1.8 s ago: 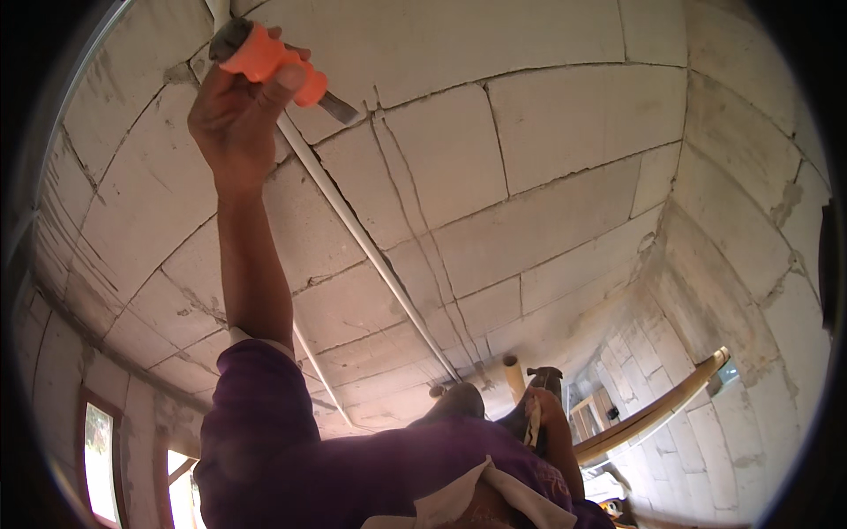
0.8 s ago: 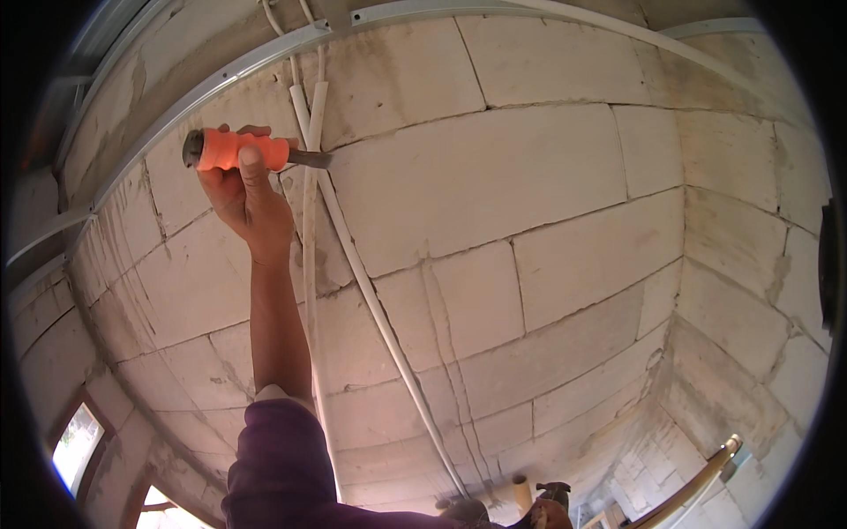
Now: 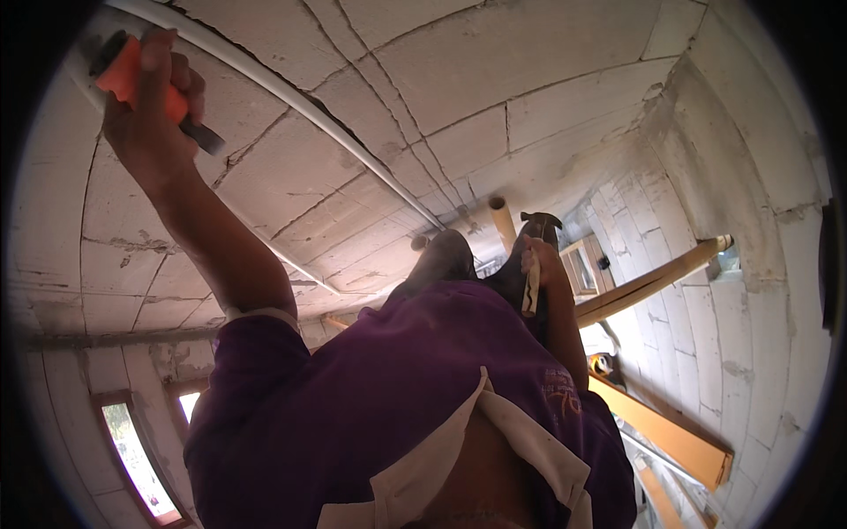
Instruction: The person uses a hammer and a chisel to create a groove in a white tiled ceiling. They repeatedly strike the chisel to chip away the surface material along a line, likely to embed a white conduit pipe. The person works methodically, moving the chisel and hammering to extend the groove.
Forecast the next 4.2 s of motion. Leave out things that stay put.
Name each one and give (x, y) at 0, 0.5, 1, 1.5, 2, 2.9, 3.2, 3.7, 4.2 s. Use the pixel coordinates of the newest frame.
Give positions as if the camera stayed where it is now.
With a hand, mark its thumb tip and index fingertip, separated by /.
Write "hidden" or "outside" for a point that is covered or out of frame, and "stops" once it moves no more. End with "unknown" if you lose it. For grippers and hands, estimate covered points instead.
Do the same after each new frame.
chisel with orange grip: (152, 90) (377, 178) (303, 175) (319, 160) (327, 151) (284, 115) (251, 101) (128, 52) hidden
left hand: (159, 41)/(173, 35) (386, 172)/(386, 180) (310, 151)/(311, 158) (300, 140)/(336, 147) (314, 124)/(344, 139) (307, 102)/(304, 96) (224, 102)/(274, 55) (99, 67)/(116, 22) unknown

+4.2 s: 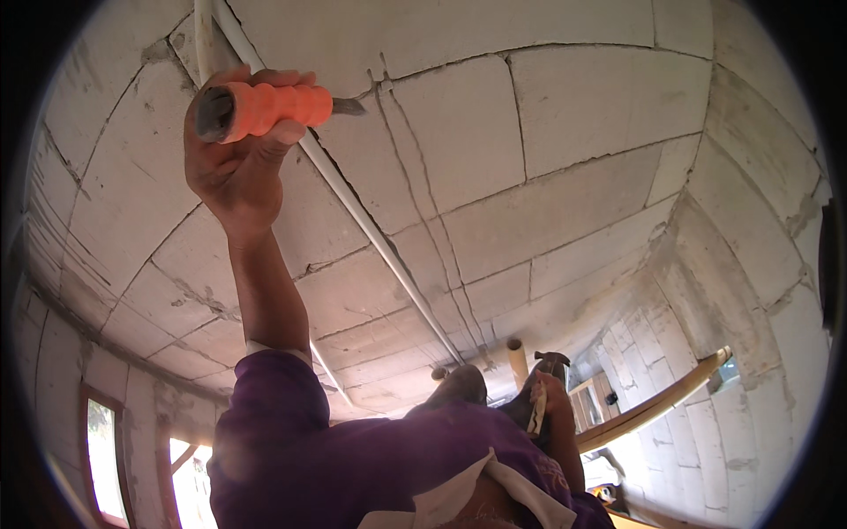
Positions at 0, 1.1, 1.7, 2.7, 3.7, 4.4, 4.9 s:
chisel with orange grip: (274, 107) (321, 61) (367, 29) (383, 27) (312, 24) (352, 9) (370, 5)
claw hammer: (547, 376) (582, 258) (638, 208) (715, 90) (658, 122) (544, 19) (562, 16)
left hand: (290, 123)/(259, 74) (352, 84)/(340, 33) (387, 48)/outside (401, 60)/outside (336, 43)/(335, 9) (373, 35)/outside (378, 41)/outside
right hand: (537, 371)/(541, 379) (576, 285)/(557, 288) (621, 265)/(588, 234) (627, 120)/(557, 150) (660, 174)/(605, 179) (578, 72)/(571, 99) (594, 94)/(563, 111)

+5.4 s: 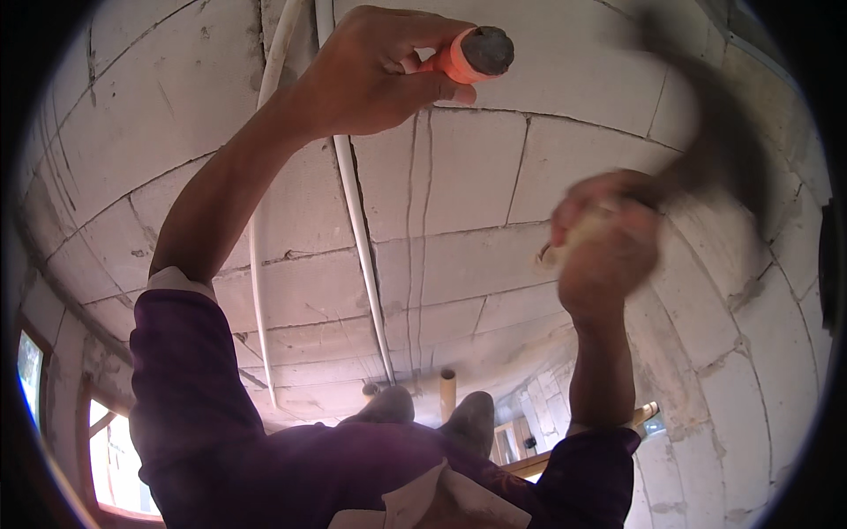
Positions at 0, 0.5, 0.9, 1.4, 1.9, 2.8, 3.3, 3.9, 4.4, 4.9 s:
chisel with orange grip: (471, 57) (411, 20) (394, 9) (426, 10) (451, 14) (417, 25) (440, 22) (478, 29) (482, 36) (483, 42)
claw hammer: (675, 179) (683, 183) (665, 225) (653, 203) (622, 86) (652, 173) (666, 238) (711, 227) (649, 132) (719, 179)
left hand: (458, 88)/(479, 42) (419, 39)/(425, 4) (403, 27)/outside (426, 43)/(442, 14) (454, 46)/(469, 14) (421, 59)/(435, 22) (449, 49)/(463, 17) (482, 56)/(506, 21) (482, 65)/(499, 26) (476, 83)/(493, 39)
right hand: (577, 181)/(562, 195) (667, 221)/(617, 218) (666, 255)/(614, 252) (659, 234)/(608, 231) (637, 152)/(601, 156) (636, 211)/(597, 201) (668, 258)/(613, 256) (713, 259)/(648, 226) (663, 182)/(604, 177) (623, 143)/(590, 152)

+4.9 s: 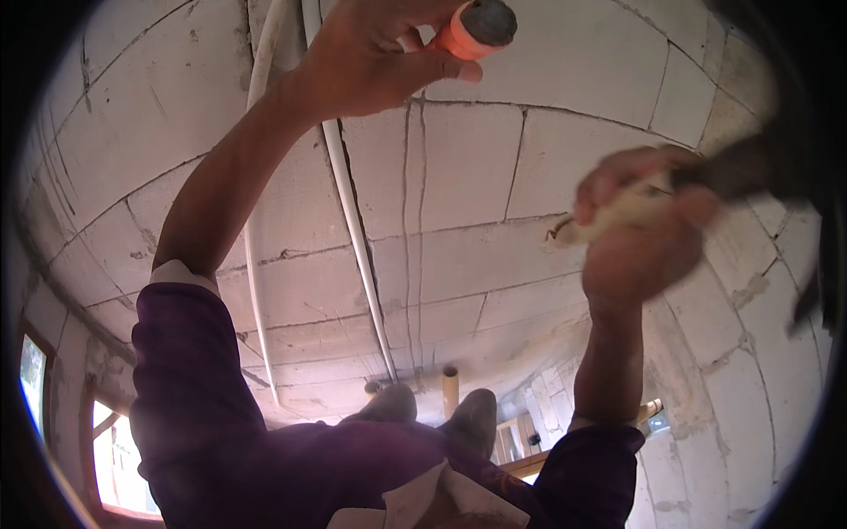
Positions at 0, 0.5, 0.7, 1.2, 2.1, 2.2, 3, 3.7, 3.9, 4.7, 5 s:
chisel with orange grip: (474, 32) (443, 88) (398, 3) (427, 2) (465, 37) (461, 52) (475, 10) (439, 11) outside outside outside
claw hammer: (728, 172) (683, 151) (733, 205) (673, 192) (588, 102) (582, 115) (663, 93) (662, 153) (698, 235) (645, 225) (644, 199)
left hand: (469, 74)/(485, 28) (440, 98)/(455, 61) (410, 4)/outside (433, 31)/(446, 6) (452, 75)/(457, 33) (454, 81)/(462, 39) (465, 48)/(481, 5) (435, 32)/outside outside outside outside
right hand: (624, 133)/(590, 144) (678, 193)/(626, 188) (736, 232)/(671, 211) (673, 220)/(621, 222) (583, 157)/(566, 177) (599, 154)/(576, 171) (647, 150)/(602, 159) (652, 190)/(609, 200) (701, 255)/(641, 245) (651, 246)/(598, 245) (650, 221)/(598, 224)

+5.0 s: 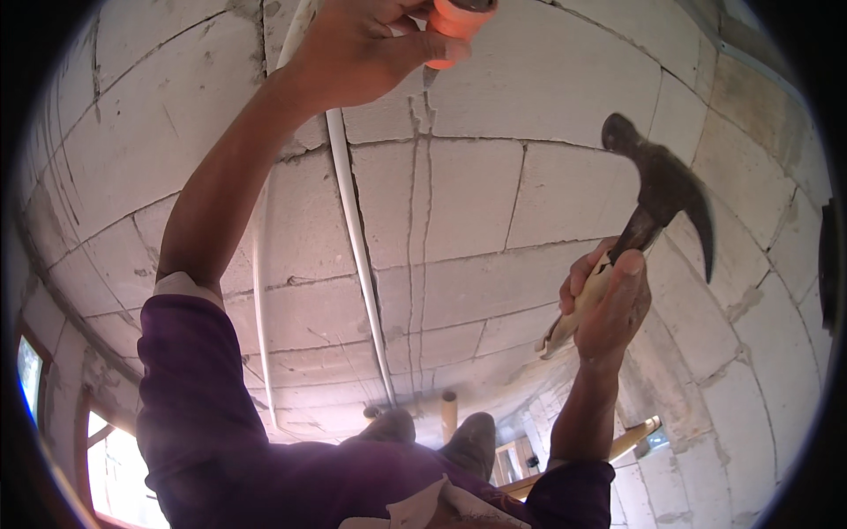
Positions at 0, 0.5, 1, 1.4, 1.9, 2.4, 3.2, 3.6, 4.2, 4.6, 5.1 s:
chisel with orange grip: (453, 24) (485, 31) (468, 34) (481, 38) outside (425, 27) (436, 37) (448, 50) (405, 1) (413, 8) (420, 10)
claw hammer: (639, 231) (658, 114) (593, 121) (723, 179) (676, 257) (662, 261) (555, 128) (723, 190) (696, 183) (664, 229) (668, 216)
left hand: (457, 38)/(469, 18) (478, 69)/(495, 29) (474, 71)/(486, 29) (463, 66)/(478, 30) outside (422, 60)/(437, 22) (438, 82)/(452, 32) (441, 85)/(455, 38) outside (424, 19)/(429, 1) (423, 28)/(440, 8)
right hand: (644, 253)/(596, 256) (667, 182)/(602, 183) (608, 167)/(588, 181) (688, 191)/(620, 192) (679, 286)/(625, 275) (663, 293)/(611, 280) (565, 188)/(560, 188) (619, 189)/(586, 196) (679, 210)/(625, 217) (665, 256)/(616, 261) (673, 243)/(618, 248)

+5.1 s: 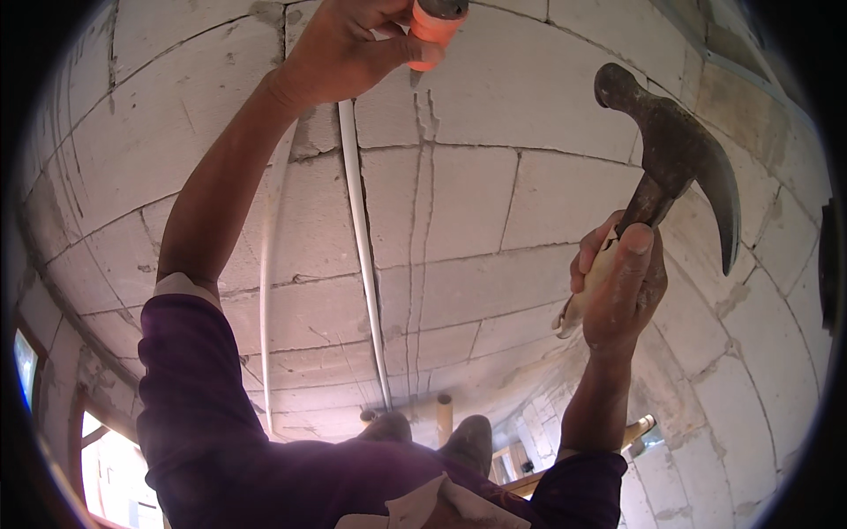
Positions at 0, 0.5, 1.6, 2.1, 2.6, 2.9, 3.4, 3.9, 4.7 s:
chisel with orange grip: (433, 29) (438, 27) (452, 43) (415, 39) (440, 38) (451, 44) (232, 36) (221, 260) (238, 330)
claw hammer: (646, 206) (673, 160) (559, 113) (645, 186) (708, 167) (657, 114) (646, 265) (605, 358) (570, 389)
white conduit pipe: (267, 238) (267, 238) (267, 238) (267, 238) (267, 238) (267, 238) (267, 238) (267, 238) (269, 301)
left hand: (435, 45)/(451, 28) (435, 58)/(448, 25) (451, 73)/(465, 30) (425, 36)/(428, 20) (431, 63)/(448, 34) (440, 72)/(458, 36) (217, 13)/outside (242, 242)/(235, 235) (261, 330)/(247, 326)
right hand: (649, 227)/(604, 238) (684, 205)/(620, 204) (570, 143)/(569, 153) (647, 210)/(603, 222) (675, 199)/(624, 186) (593, 137)/(576, 167) (641, 281)/(606, 288) (582, 362)/(578, 377) (560, 389)/(555, 408)

